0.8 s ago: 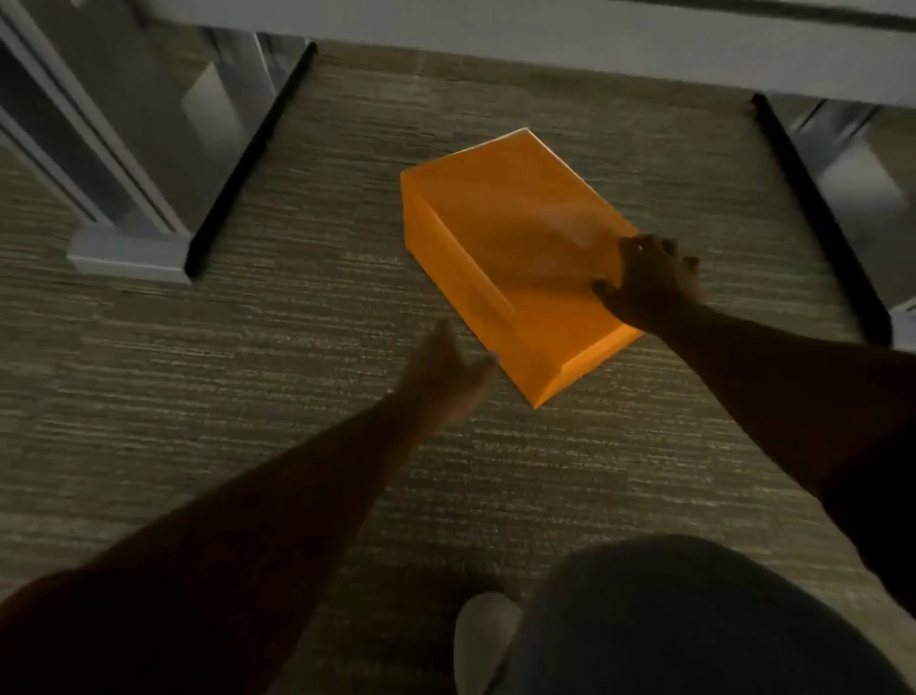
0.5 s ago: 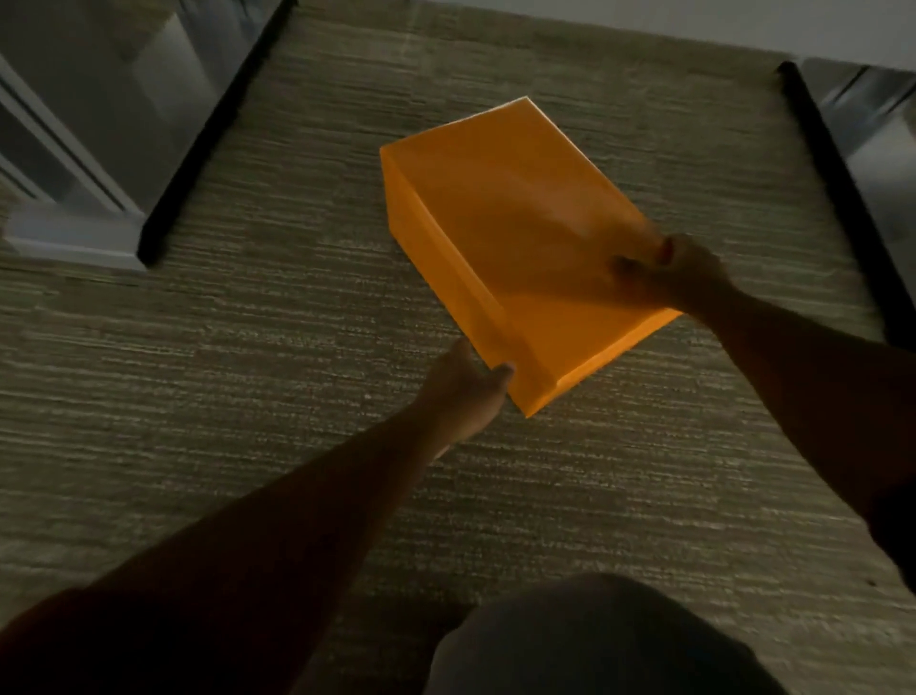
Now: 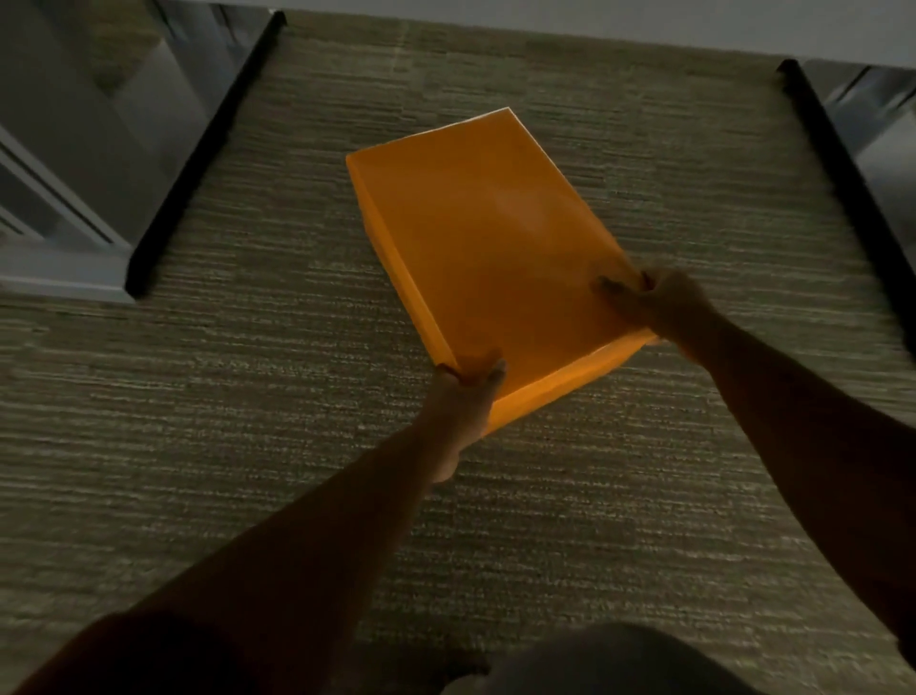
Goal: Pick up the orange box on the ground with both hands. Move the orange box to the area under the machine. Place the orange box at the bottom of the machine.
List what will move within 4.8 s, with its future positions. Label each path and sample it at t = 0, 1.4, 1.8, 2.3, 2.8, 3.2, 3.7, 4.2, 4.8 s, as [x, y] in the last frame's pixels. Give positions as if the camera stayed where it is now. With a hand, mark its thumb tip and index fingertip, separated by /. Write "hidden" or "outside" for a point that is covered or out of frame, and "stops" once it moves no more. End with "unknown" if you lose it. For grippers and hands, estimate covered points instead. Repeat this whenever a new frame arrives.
orange box: [495, 264] [223, 309] [224, 316] [224, 316] [224, 316] [232, 309] [220, 298] [187, 292] [188, 280]
left hand: [501, 358]/[477, 364] [89, 435]/[101, 448] outside outside outside [91, 468]/[71, 456] [59, 407]/[78, 421] [41, 407]/[12, 393] [67, 366]/outside
right hand: [598, 277]/[616, 297] [321, 355]/[334, 360] [177, 437]/[225, 370] outside [209, 425]/[228, 344] [307, 347]/[326, 371] [274, 363]/[299, 333] [206, 372]/[233, 341] [180, 311]/[235, 274]

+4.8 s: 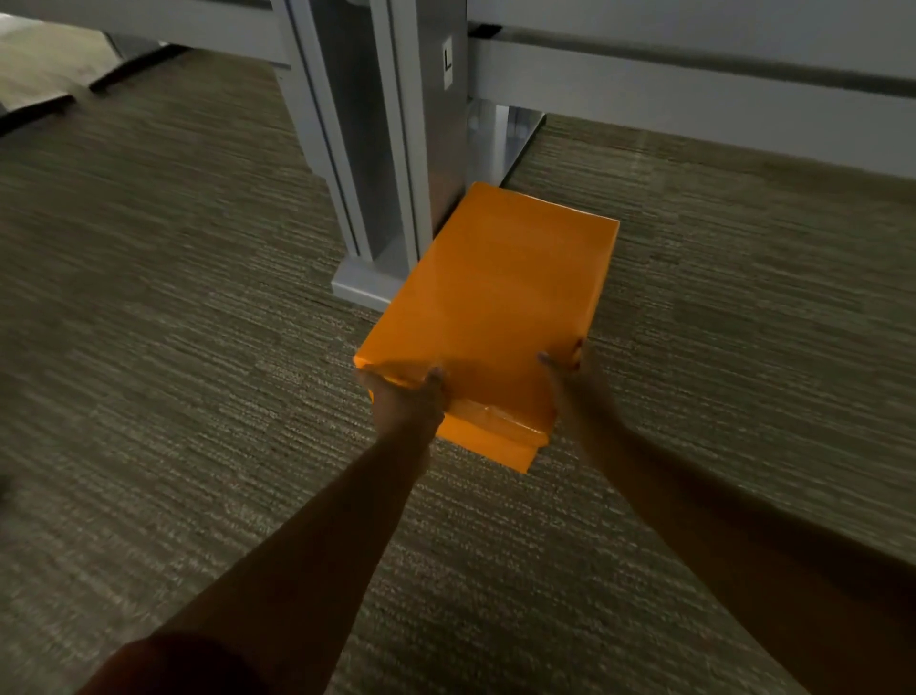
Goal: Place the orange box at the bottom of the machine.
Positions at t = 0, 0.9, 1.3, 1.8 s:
left hand: [438, 372]/[375, 360] [412, 353]/[396, 349] [385, 369]/[377, 368] [375, 387]/[370, 384]
right hand: [537, 350]/[567, 328] [532, 370]/[565, 339] [522, 399]/[558, 360] [521, 417]/[553, 373]

